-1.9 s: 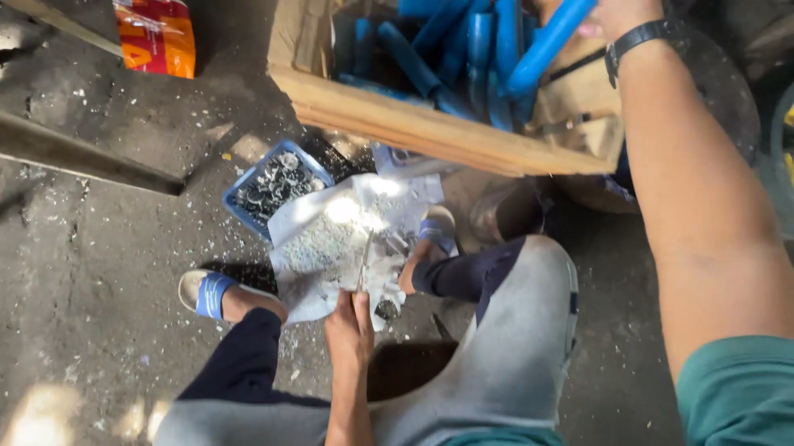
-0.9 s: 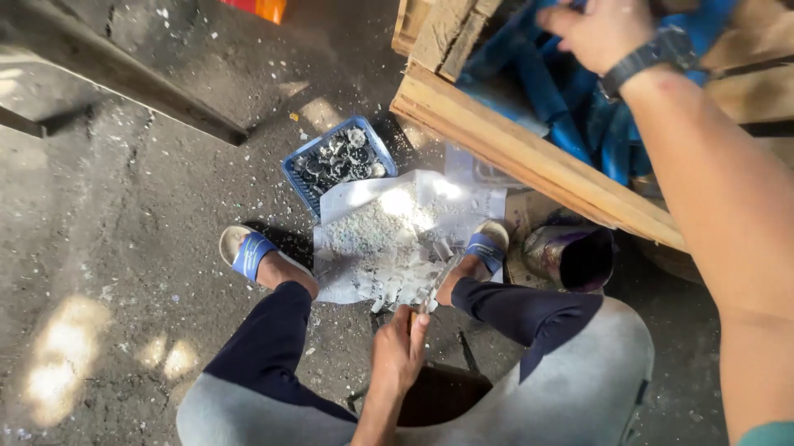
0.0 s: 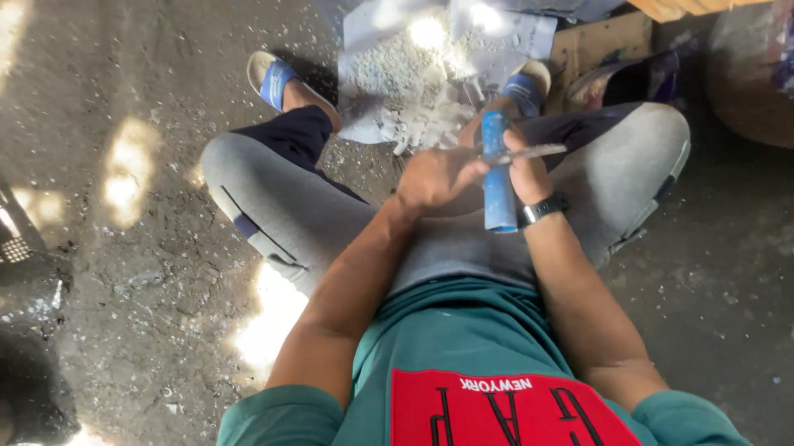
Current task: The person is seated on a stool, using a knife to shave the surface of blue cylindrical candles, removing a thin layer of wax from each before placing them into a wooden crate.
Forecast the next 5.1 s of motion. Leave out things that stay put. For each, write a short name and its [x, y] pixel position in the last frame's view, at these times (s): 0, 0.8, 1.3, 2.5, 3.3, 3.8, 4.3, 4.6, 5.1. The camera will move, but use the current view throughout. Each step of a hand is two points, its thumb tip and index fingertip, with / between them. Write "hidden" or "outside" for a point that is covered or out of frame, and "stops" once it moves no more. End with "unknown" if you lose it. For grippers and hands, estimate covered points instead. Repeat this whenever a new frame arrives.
knife with a wooden handle: [509, 155] [457, 119] [496, 142] [506, 158] [494, 153] [489, 160] [472, 115] [497, 148] [485, 123]
blue cylindrical candle tube: [498, 172] [500, 175] [499, 170] [499, 172] [493, 176] [483, 181] [487, 185] [494, 182] [501, 184]
left hand: [490, 166]/[477, 164] [452, 125]/[434, 148] [477, 157]/[453, 164] [481, 173]/[447, 169] [477, 163]/[445, 166] [470, 170]/[443, 174] [458, 132]/[429, 147] [480, 166]/[462, 177] [474, 141]/[440, 154]
right hand: [497, 123]/[496, 118] [488, 129]/[477, 148] [495, 128]/[484, 150] [506, 124]/[482, 145] [481, 121]/[470, 134] [491, 132]/[478, 136] [485, 132]/[465, 154] [497, 124]/[474, 162] [502, 128]/[477, 163]

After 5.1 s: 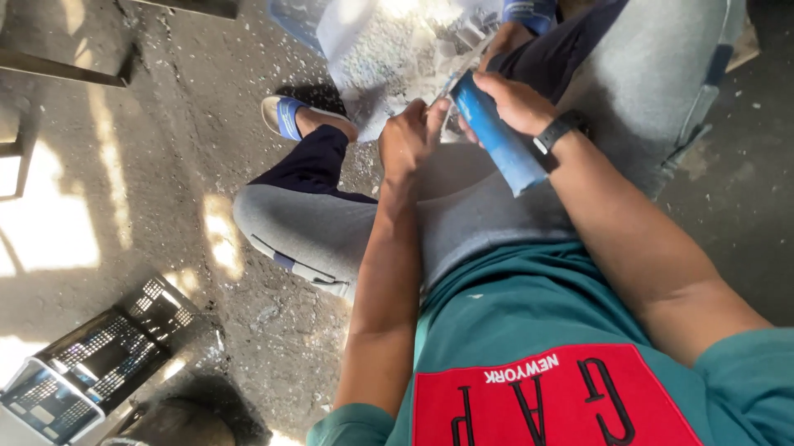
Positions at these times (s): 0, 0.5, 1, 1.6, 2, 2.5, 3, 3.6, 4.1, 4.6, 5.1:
knife with a wooden handle: [452, 79] [472, 102] [441, 86] [484, 110] [476, 102] [443, 84] [370, 84] [381, 82] [486, 100] [472, 91] [478, 92]
blue cylindrical candle tube: [498, 134] [488, 130] [490, 132] [493, 126] [488, 132] [491, 132] [437, 95] [434, 97] [508, 131] [502, 122] [500, 126]
left hand: [445, 105]/[423, 130] [456, 135]/[430, 142] [399, 105]/[430, 107] [459, 144]/[443, 145] [460, 138]/[440, 140] [427, 112]/[417, 131] [361, 97]/[381, 106] [381, 102]/[389, 126] [459, 131]/[456, 113] [449, 129]/[429, 135] [462, 114]/[463, 101]
right hand: [473, 74]/[463, 123] [466, 75]/[462, 73] [466, 71]/[454, 97] [468, 70]/[453, 104] [464, 77]/[444, 108] [463, 70]/[450, 111] [427, 109]/[420, 65] [424, 120]/[408, 72] [491, 62]/[488, 115] [484, 58]/[471, 92] [476, 59]/[477, 109]

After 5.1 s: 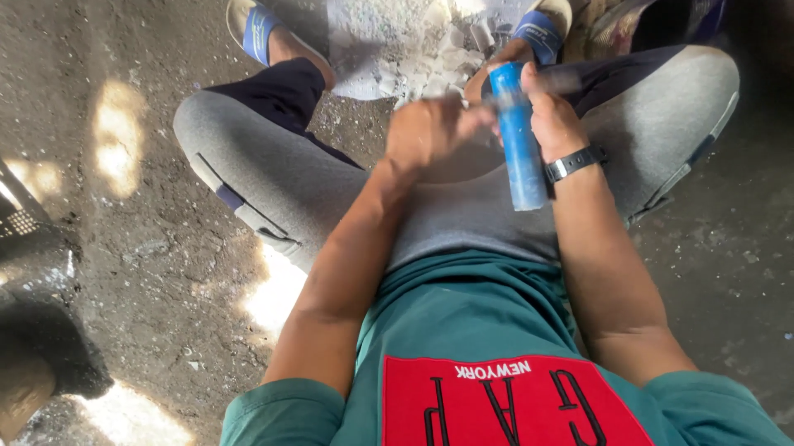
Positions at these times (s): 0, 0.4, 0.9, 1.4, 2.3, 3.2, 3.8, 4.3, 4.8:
knife with a wooden handle: [516, 95] [512, 93] [482, 64] [479, 61] [503, 68] [534, 129] [505, 65] [510, 75] [532, 131]
left hand: [487, 110]/[503, 99] [469, 108]/[486, 94] [465, 83]/[434, 102] [461, 83]/[431, 108] [475, 96]/[454, 104] [501, 150]/[481, 128] [475, 98]/[443, 108] [479, 105]/[450, 112] [502, 153]/[481, 118]
right hand: [529, 62]/[500, 112] [523, 68]/[495, 116] [530, 64]/[489, 103] [525, 64]/[484, 107] [532, 64]/[494, 108] [527, 65]/[496, 95] [524, 62]/[485, 103] [528, 68]/[495, 103] [529, 64]/[506, 89]

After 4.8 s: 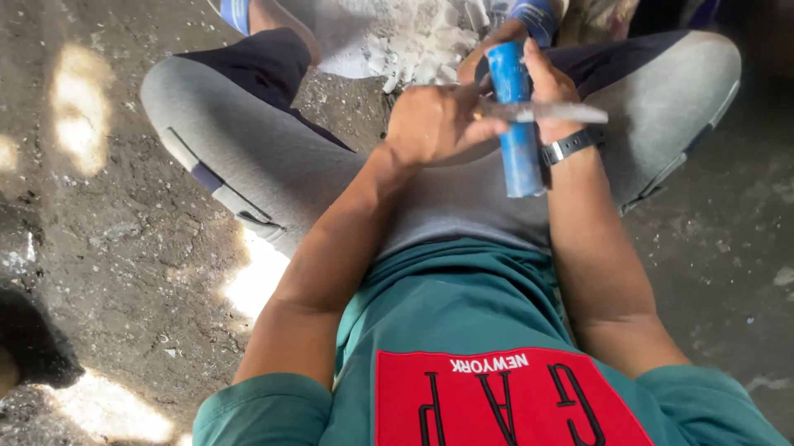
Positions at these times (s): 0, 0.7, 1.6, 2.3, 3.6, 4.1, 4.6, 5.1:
knife with a wooden handle: [533, 113] [527, 88] [538, 116] [531, 123] [530, 81] [523, 84] [461, 8] outside
blue cylindrical candle tube: [515, 120] [517, 124] [519, 119] [515, 122] [520, 123] [522, 120] [534, 36] [472, 52]
left hand: [503, 135]/[480, 97] [496, 113]/[458, 99] [506, 138]/[471, 123] [501, 143]/[465, 126] [494, 113]/[455, 112] [491, 115]/[448, 103] [447, 40]/[466, 89] [417, 11]/[415, 43]
right hand: [533, 41]/[506, 67] [535, 43]/[496, 77] [538, 33]/[489, 57] [531, 43]/[486, 63] [532, 43]/[481, 60] [535, 35]/[486, 67] [580, 29]/outside [497, 58]/[497, 37]

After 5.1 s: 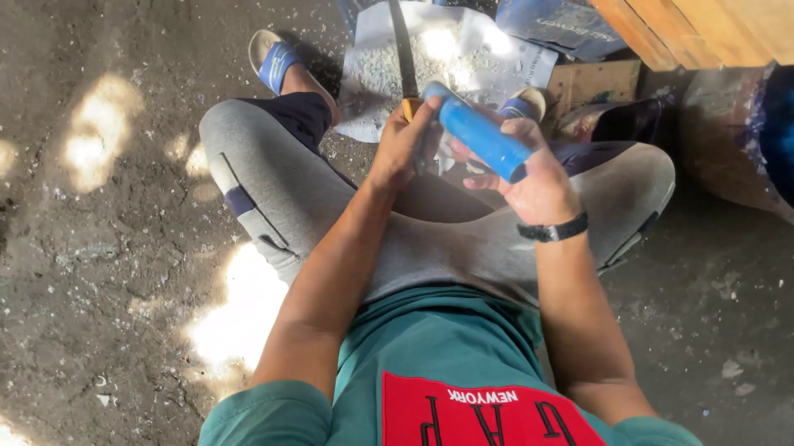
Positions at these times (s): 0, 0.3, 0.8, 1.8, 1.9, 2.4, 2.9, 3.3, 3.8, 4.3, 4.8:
knife with a wooden handle: [406, 68] [490, 108] [510, 157] [511, 145] [499, 128] [515, 183] [504, 134] [497, 126] [517, 170] [497, 131] [512, 148]
blue cylindrical candle tube: [478, 133] [488, 196] [499, 196] [507, 195] [503, 195] [496, 197] [504, 195] [501, 196] [500, 194] stops
left hand: [437, 98]/[431, 120] [495, 157]/[484, 142] [484, 161]/[462, 164] [472, 159]/[459, 161] [480, 165]/[462, 165] [500, 187]/[470, 182] [477, 154]/[448, 160] [472, 142]/[439, 149] [489, 184]/[461, 181] [470, 151]/[440, 154] [485, 168]/[455, 167]
right hand: [500, 138]/[499, 124] [491, 133]/[488, 120] [507, 135]/[489, 163] [511, 131]/[489, 158] [515, 126]/[485, 155] [515, 138]/[504, 152] [522, 134]/[488, 159] [520, 134]/[483, 148] [523, 134]/[485, 154] [519, 133]/[481, 149] [517, 133]/[487, 154]

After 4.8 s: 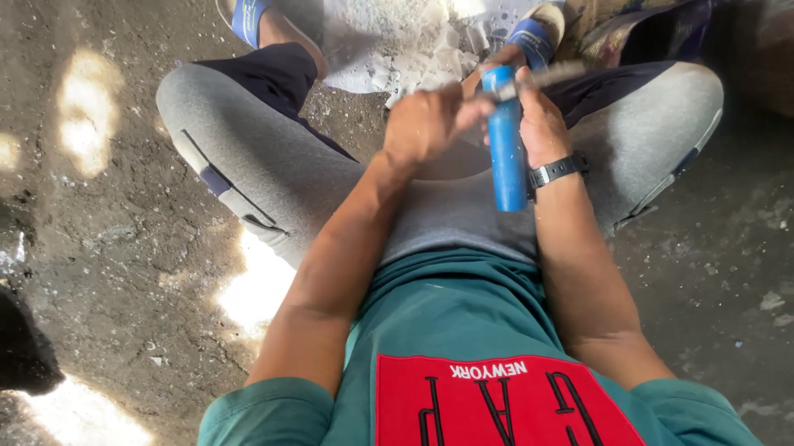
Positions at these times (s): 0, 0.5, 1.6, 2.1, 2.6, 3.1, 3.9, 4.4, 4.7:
knife with a wooden handle: [519, 87] [523, 107] [511, 65] [509, 72] [524, 113] [521, 98] [526, 89] [515, 85] [488, 59]
left hand: [486, 115]/[454, 115] [485, 130]/[458, 122] [479, 93]/[440, 99] [481, 101]/[442, 106] [490, 138]/[459, 123] [485, 117]/[458, 117] [493, 114]/[456, 117] [483, 109]/[448, 108] [465, 82]/[430, 99]
right hand: [523, 67]/[490, 96] [533, 66]/[497, 91] [534, 66]/[498, 63] [528, 70]/[492, 90] [529, 74]/[490, 73] [531, 67]/[494, 103] [532, 65]/[493, 102] [526, 69]/[494, 102] [521, 69]/[481, 111]

